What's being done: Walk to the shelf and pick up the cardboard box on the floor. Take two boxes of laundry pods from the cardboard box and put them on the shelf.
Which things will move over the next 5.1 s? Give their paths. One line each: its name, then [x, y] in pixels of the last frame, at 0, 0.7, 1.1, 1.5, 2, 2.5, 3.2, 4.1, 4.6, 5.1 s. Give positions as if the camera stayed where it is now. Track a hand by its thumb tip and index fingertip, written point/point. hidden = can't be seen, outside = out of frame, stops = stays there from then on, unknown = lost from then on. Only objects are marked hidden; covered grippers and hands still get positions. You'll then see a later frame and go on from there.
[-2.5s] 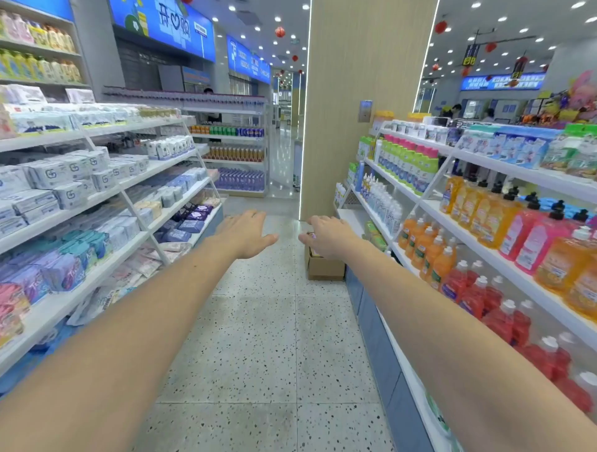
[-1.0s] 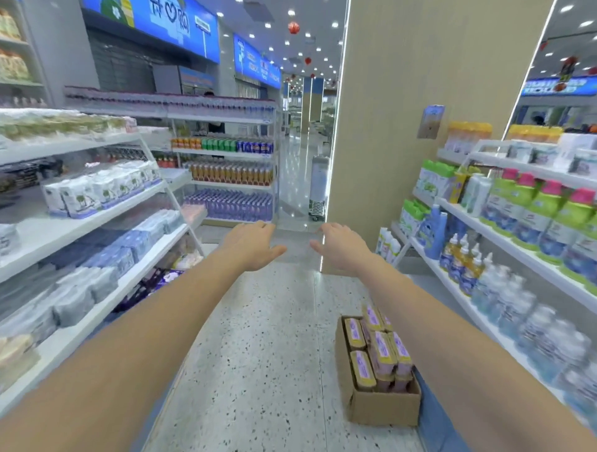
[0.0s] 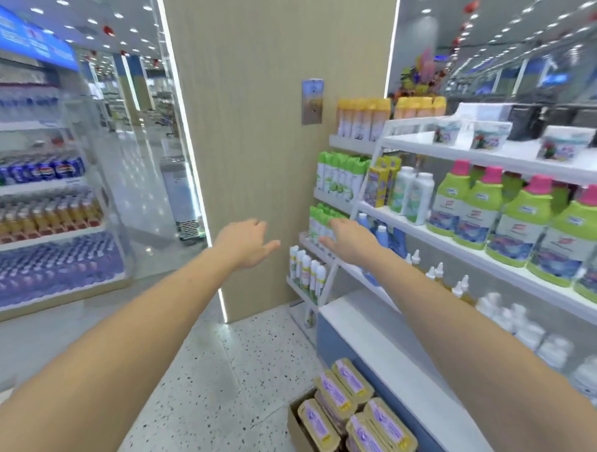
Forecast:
pink laundry pod tub with gold lid: [335, 395] [335, 395] [335, 395] [335, 395] [334, 394] [333, 394] [333, 391] [371, 345] [379, 345] [380, 346]
pink laundry pod tub with gold lid: [367, 435] [367, 435] [367, 435] [367, 435] [369, 443] [371, 446] [368, 437] [411, 386] [417, 386] [406, 382]
left hand: [282, 239]/[267, 223] [368, 257]/[368, 247] [364, 315]/[366, 304] [343, 354]/[344, 346] [330, 375]/[326, 371] [327, 378]/[326, 380] [325, 370]/[323, 376] [365, 325]/[361, 329] [374, 326]/[369, 331] [371, 325]/[372, 333]
right hand: [324, 237]/[337, 231] [403, 283]/[422, 288] [398, 354]/[414, 358] [377, 396]/[390, 401] [389, 446]/outside outside outside [448, 391]/[456, 404] [459, 395]/[461, 407] [453, 396]/[450, 401]

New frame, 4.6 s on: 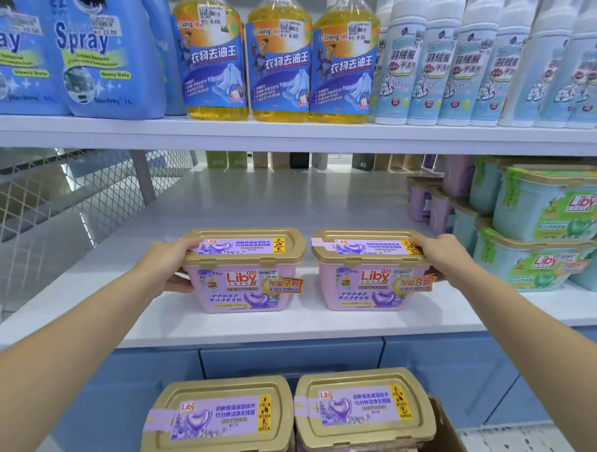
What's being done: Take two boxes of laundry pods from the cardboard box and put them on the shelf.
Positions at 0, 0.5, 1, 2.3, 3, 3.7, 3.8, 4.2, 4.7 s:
pink laundry pod tub with gold lid: [220, 416] [220, 416] [220, 416] [227, 431] [233, 292] [242, 202] stops
pink laundry pod tub with gold lid: [364, 408] [364, 408] [364, 408] [369, 412] [438, 278] [378, 202] [377, 201] [380, 206] [383, 203]
left hand: [204, 240]/[202, 258] [198, 241]/[209, 261] [145, 405]/[140, 394] [173, 412]/[182, 432] [145, 240]/[158, 265] [189, 172]/[196, 196] [189, 173]/[196, 196] [192, 177]/[199, 200] [157, 162]/[192, 207]
right hand: [405, 234]/[412, 252] [418, 231]/[407, 252] [428, 382]/[428, 384] [411, 375]/[419, 413] [484, 233]/[492, 256] [425, 171]/[433, 189] [425, 171]/[428, 192] [426, 172]/[427, 197] [458, 148]/[430, 193]

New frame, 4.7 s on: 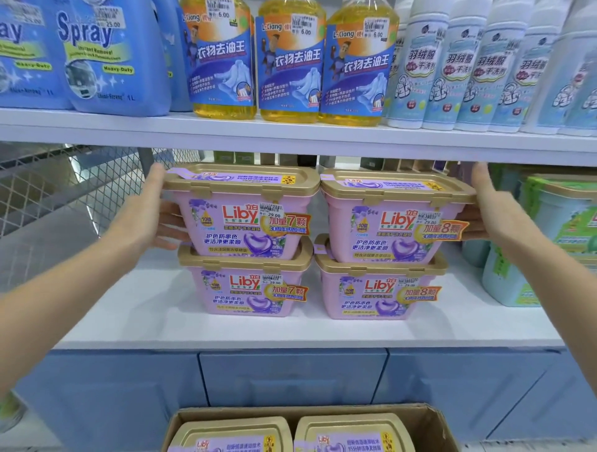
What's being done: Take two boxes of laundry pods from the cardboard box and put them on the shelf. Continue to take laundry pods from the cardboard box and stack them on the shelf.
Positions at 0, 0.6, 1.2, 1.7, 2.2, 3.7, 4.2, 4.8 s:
pink laundry pod tub with gold lid: [245, 281] [245, 283] [264, 265] [295, 233] [308, 217] [322, 211] stops
pink laundry pod tub with gold lid: [379, 284] [378, 286] [386, 270] [395, 238] [398, 222] [402, 214] stops
pink laundry pod tub with gold lid: [243, 211] [242, 212] [267, 202] [307, 182] [323, 174] [328, 176] stops
pink laundry pod tub with gold lid: [395, 215] [394, 217] [404, 207] [411, 188] [414, 181] stops
left hand: [159, 162]/[194, 209] [248, 304]/[216, 287] [268, 278]/[236, 273] [304, 243]/[273, 242] [315, 228]/[287, 228] [290, 277]/[272, 251] [222, 384]/[201, 331] outside
right hand: [478, 159]/[443, 203] [382, 307]/[397, 283] [383, 281]/[404, 274] [394, 246]/[410, 243] [403, 230]/[407, 229] [393, 293]/[410, 272] [392, 388]/[406, 343] outside

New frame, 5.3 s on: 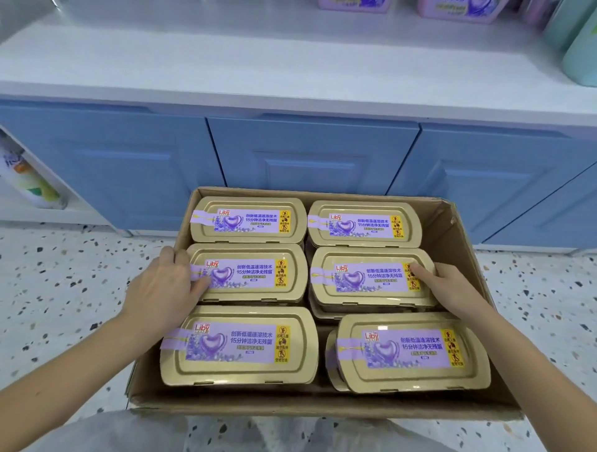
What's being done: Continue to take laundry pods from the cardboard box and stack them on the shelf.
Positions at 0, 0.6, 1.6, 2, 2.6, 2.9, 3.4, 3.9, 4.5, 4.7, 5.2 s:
pink laundry pod tub with gold lid: [244, 272] [257, 273] [212, 140] outside outside outside outside stops
pink laundry pod tub with gold lid: [372, 277] [386, 277] [456, 139] outside [430, 20] [433, 14] [440, 7] stops
pink laundry pod tub with gold lid: [248, 220] [248, 220] [248, 220] [248, 220] [248, 220] [248, 220] [248, 220] [248, 220] [259, 226] [260, 227] [259, 210]
pink laundry pod tub with gold lid: [364, 225] [364, 225] [364, 225] [364, 225] [364, 225] [364, 225] [364, 225] [364, 225] [371, 231] [373, 231] [403, 204]
left hand: [210, 271]/[184, 260] [219, 266]/[213, 263] [130, 92]/[145, 119] outside outside outside [161, 152]/[163, 163] [218, 237]/[217, 246] [217, 215]/[221, 220] [218, 219]/[223, 224] [201, 193]/[211, 208]
right hand: [409, 262]/[410, 280] [425, 261]/[425, 280] [527, 84]/[524, 134] outside outside/[498, 4] outside/[499, 3] [472, 148]/[460, 158] [416, 226]/[417, 231] [408, 222]/[406, 223] [414, 220]/[408, 227] [467, 172]/[456, 204]

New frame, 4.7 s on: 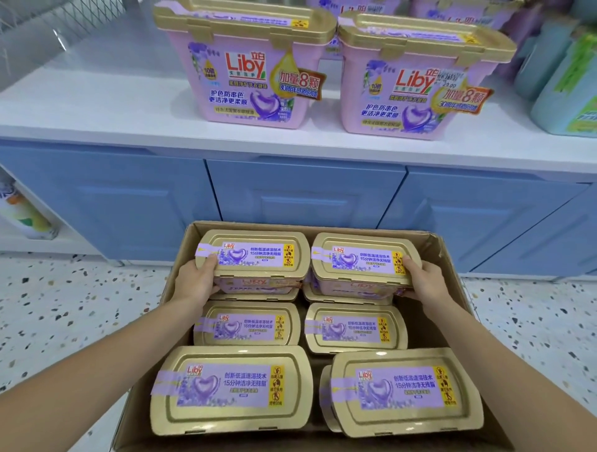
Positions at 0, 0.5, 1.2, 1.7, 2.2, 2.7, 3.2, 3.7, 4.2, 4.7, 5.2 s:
pink laundry pod tub with gold lid: [246, 64] [246, 64] [246, 64] [246, 64] [246, 64] [246, 64] [236, 64] [226, 50] [226, 50] [227, 55] [227, 67]
pink laundry pod tub with gold lid: [420, 76] [420, 76] [420, 76] [420, 76] [420, 76] [420, 76] [417, 83] [416, 85] [417, 88] [416, 87] [396, 82]
pink laundry pod tub with gold lid: [254, 259] [255, 246] outside outside outside outside outside outside outside outside outside
pink laundry pod tub with gold lid: [365, 263] [392, 240] outside outside outside outside outside outside outside outside outside
left hand: [213, 253]/[218, 257] [198, 232]/[208, 248] outside outside outside [227, 97]/[193, 66] [230, 98]/[206, 70] outside outside [223, 96]/[188, 87] [225, 99]/[190, 92]
right hand: [404, 254]/[398, 260] [451, 214]/[442, 242] outside outside outside [428, 112]/[448, 99] [417, 116]/[440, 97] [419, 112]/[441, 96] [419, 112]/[439, 98] [418, 113]/[438, 100] [401, 109]/[419, 98]

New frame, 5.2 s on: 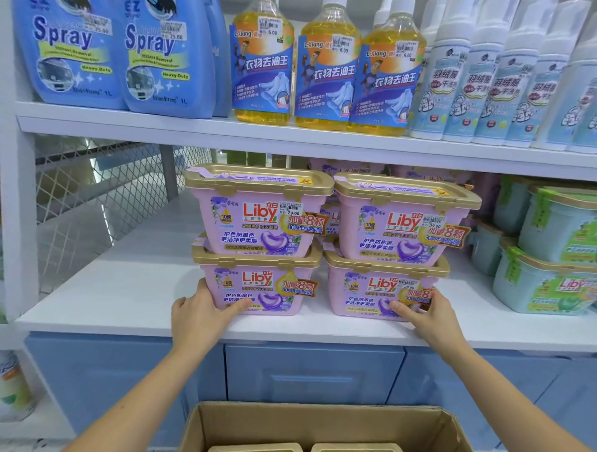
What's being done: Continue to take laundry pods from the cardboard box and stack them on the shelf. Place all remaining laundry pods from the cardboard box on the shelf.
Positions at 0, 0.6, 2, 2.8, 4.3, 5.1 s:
pink laundry pod tub with gold lid: [257, 281] [192, 249] [176, 210] [175, 209] hidden hidden
pink laundry pod tub with gold lid: [384, 285] [305, 257] [262, 217] [258, 216] hidden hidden
pink laundry pod tub with gold lid: [258, 211] [195, 189] [174, 164] [172, 163] hidden hidden
pink laundry pod tub with gold lid: [403, 220] [318, 199] [270, 172] [263, 170] hidden hidden
left hand: [249, 295]/[220, 287] [190, 264]/[163, 255] [172, 220]/[163, 211] [155, 215]/[131, 214] outside outside
right hand: [391, 300]/[403, 288] [310, 269]/[328, 262] [273, 229]/[285, 228] [283, 236]/[300, 230] outside outside

